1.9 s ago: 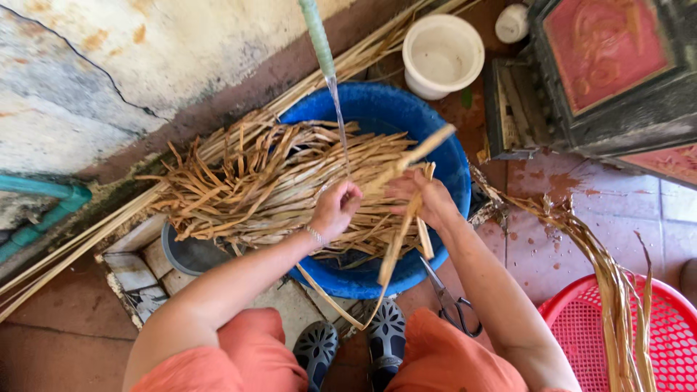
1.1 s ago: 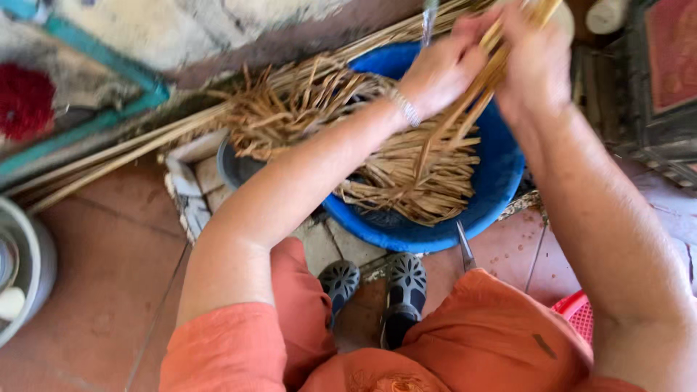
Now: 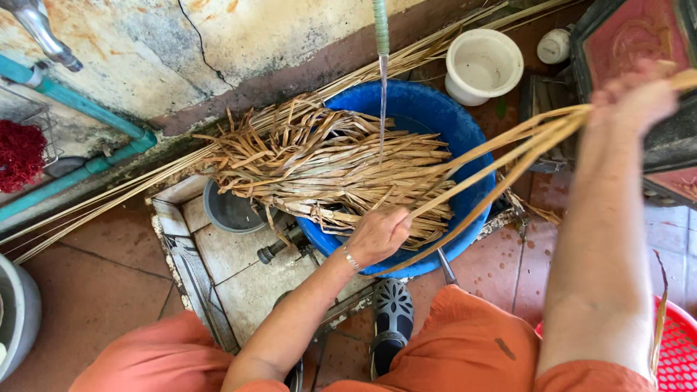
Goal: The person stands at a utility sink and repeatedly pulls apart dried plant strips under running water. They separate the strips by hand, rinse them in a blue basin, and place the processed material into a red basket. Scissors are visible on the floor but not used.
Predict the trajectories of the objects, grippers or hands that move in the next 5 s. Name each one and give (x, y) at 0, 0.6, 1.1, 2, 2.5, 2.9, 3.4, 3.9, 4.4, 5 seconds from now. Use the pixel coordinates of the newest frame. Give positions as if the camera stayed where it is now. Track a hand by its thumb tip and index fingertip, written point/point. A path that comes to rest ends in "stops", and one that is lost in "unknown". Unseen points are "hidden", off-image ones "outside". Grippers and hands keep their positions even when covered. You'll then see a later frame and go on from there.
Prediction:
bunch of dried plant strips: (523, 152) (547, 158) (403, 178) (407, 172) (419, 166) (403, 146) (399, 146) (462, 141) (532, 161) (535, 188)
single dried plant strip: hidden hidden hidden (392, 149) (384, 148) (370, 179) (372, 184) hidden hidden hidden
left hand: (404, 222)/(403, 223) (356, 223)/(361, 213) (346, 190)/(347, 167) (387, 205)/(387, 208) (384, 104)/(391, 108) (399, 106)/(397, 115) (394, 118)/(397, 139) (428, 179)/(427, 186) (447, 230)/(441, 230) (406, 262)/(399, 260)
right hand: (665, 65)/(636, 64) (665, 91)/(641, 95) (381, 127)/(382, 136) (390, 128)/(386, 131) (401, 124)/(397, 127) (391, 94)/(386, 97) (396, 89)/(392, 94) (499, 75)/(494, 82) (633, 91)/(618, 95) (669, 120)/(658, 117)

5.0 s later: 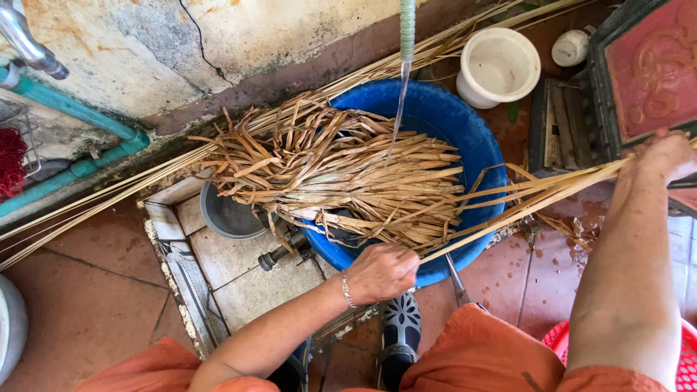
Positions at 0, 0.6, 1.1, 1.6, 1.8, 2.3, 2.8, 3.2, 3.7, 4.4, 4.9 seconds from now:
bunch of dried plant strips: (544, 194) (533, 198) (539, 176) (522, 194) (466, 194) (410, 150) (408, 147) (439, 133) (513, 151) (521, 176) (459, 158)
single dried plant strip: hidden hidden hidden hidden (403, 144) (387, 150) hidden hidden hidden hidden hidden
left hand: (414, 270)/(406, 267) (374, 261)/(369, 261) (376, 214)/(376, 208) (388, 197)/(383, 197) (386, 166)/(386, 166) (376, 170)/(381, 163) (398, 109)/(402, 107) (417, 155)/(415, 167) (445, 209)/(442, 208) (386, 236)/(381, 238) (334, 168)/(329, 146)
right hand: (679, 126)/(668, 123) outside/(680, 132) (623, 92)/(603, 107) (504, 135)/(503, 142) (445, 139)/(440, 152) (391, 101)/(389, 99) (405, 76)/(400, 82) (465, 65)/(458, 68) (597, 85)/(586, 82) (658, 89)/(653, 95) (427, 130)/(434, 120)

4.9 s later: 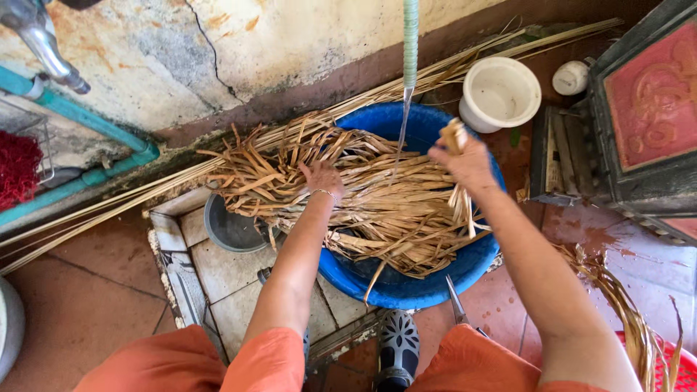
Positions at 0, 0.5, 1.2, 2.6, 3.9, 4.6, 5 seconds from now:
bunch of dried plant strips: (462, 180) (421, 208) (435, 199) (441, 160) (531, 203) (484, 189) (415, 187)
single dried plant strip: hidden (409, 208) (387, 198) hidden hidden hidden hidden
left hand: (338, 186)/(335, 164) (400, 246)/(409, 245) (404, 140)/(406, 141) (426, 181)/(435, 192) (403, 276)/(404, 291) (354, 214)/(355, 198) (343, 191)/(341, 184)
right hand: (430, 152)/(438, 142) (410, 170)/(403, 176) (413, 159)/(407, 155) (469, 88)/(459, 99) (666, 126)/(650, 129) (547, 99)/(533, 113) (398, 143)/(397, 147)

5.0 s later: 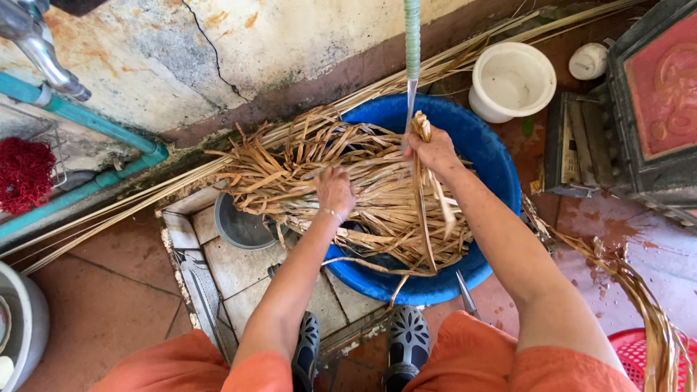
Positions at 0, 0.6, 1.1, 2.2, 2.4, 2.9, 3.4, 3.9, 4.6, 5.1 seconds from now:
bunch of dried plant strips: (425, 180) (425, 183) (424, 171) (432, 144) (461, 143) (530, 153) (547, 180) (496, 193) (426, 187) (418, 166)
single dried plant strip: hidden (403, 183) (408, 158) hidden hidden hidden hidden hidden hidden hidden
single dried plant strip: hidden hidden hidden hidden (415, 174) (415, 174) (415, 174) (415, 174) (401, 193) (400, 167)
left hand: (352, 185)/(349, 178) (393, 228)/(393, 228) (381, 161)/(380, 157) (418, 152)/(422, 165) (424, 181)/(428, 194) (424, 237)/(424, 245) (379, 264)/(376, 262) (395, 215)/(388, 205) (388, 233)/(389, 228) (375, 198)/(373, 180)
right hand: (406, 135)/(406, 139) (401, 144)/(406, 144) (401, 139)/(406, 139) (446, 82)/(441, 88) (498, 82)/(492, 83) (616, 92)/(603, 89) (682, 95)/(666, 100) (481, 141)/(487, 135) (414, 140)/(403, 147) (399, 116)/(399, 114)

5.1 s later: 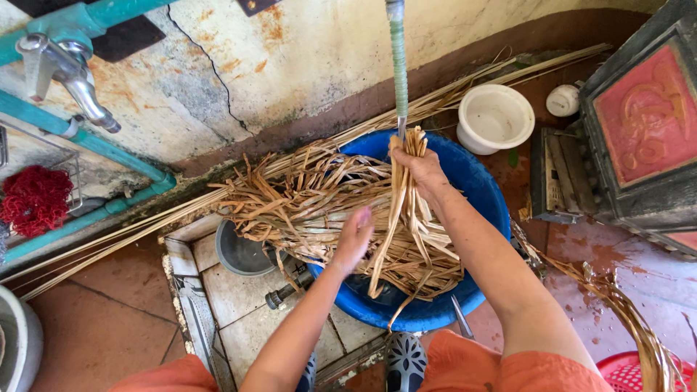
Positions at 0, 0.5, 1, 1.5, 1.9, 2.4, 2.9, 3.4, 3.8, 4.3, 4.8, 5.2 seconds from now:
bunch of dried plant strips: (412, 196) (414, 192) (429, 190) (427, 185) (427, 183) (422, 188) (422, 194) (423, 198) (427, 194) (442, 182) (479, 191) (499, 204)
left hand: (372, 227)/(370, 210) (405, 156)/(408, 165) (400, 175)/(396, 167) (381, 175)/(382, 166) (378, 176)/(379, 177) (377, 172)/(374, 168) (397, 188)/(397, 178) (394, 176)/(396, 176) (404, 178)/(408, 172) (429, 184)/(433, 197) (443, 228)/(443, 244) (434, 261)/(433, 279)
right hand: (393, 151)/(393, 148) (404, 148)/(396, 149) (408, 153)/(405, 137) (413, 174)/(410, 166) (408, 177)/(408, 173) (403, 178)/(406, 172) (404, 184)/(401, 177) (401, 179)/(400, 166) (418, 150)/(412, 154) (450, 132)/(447, 137) (514, 127)/(516, 122) (557, 137)/(555, 132)

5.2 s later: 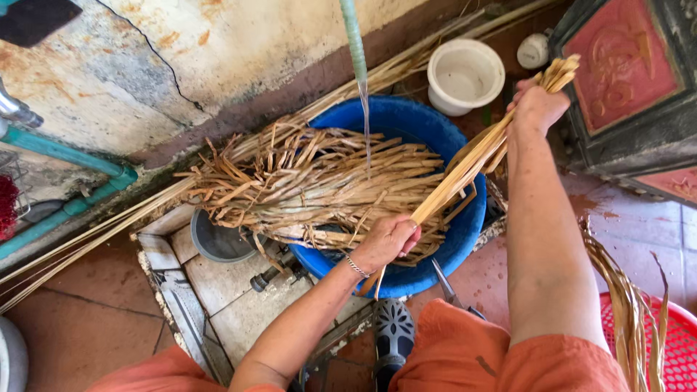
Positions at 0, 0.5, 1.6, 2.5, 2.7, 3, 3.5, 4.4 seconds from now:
bunch of dried plant strips: (474, 161) (512, 179) (392, 172) (385, 157) (388, 153) (390, 153) (387, 161) (378, 144)
single dried plant strip: hidden hidden hidden (374, 164) (373, 160) (369, 150) (360, 161) (354, 150)
left hand: (413, 225)/(413, 243) (372, 272)/(369, 285) (339, 200)/(335, 197) (363, 233)/(361, 236) (356, 230)/(355, 231) (371, 191)/(352, 142) (369, 128)/(371, 131) (363, 110)/(370, 117)
right hand: (528, 86)/(526, 81) (638, 100)/(636, 96) (363, 145)/(368, 142) (370, 125)/(367, 130) (374, 114)/(372, 118) (368, 124)/(370, 117) (370, 112)/(364, 113) (360, 99)/(354, 104)

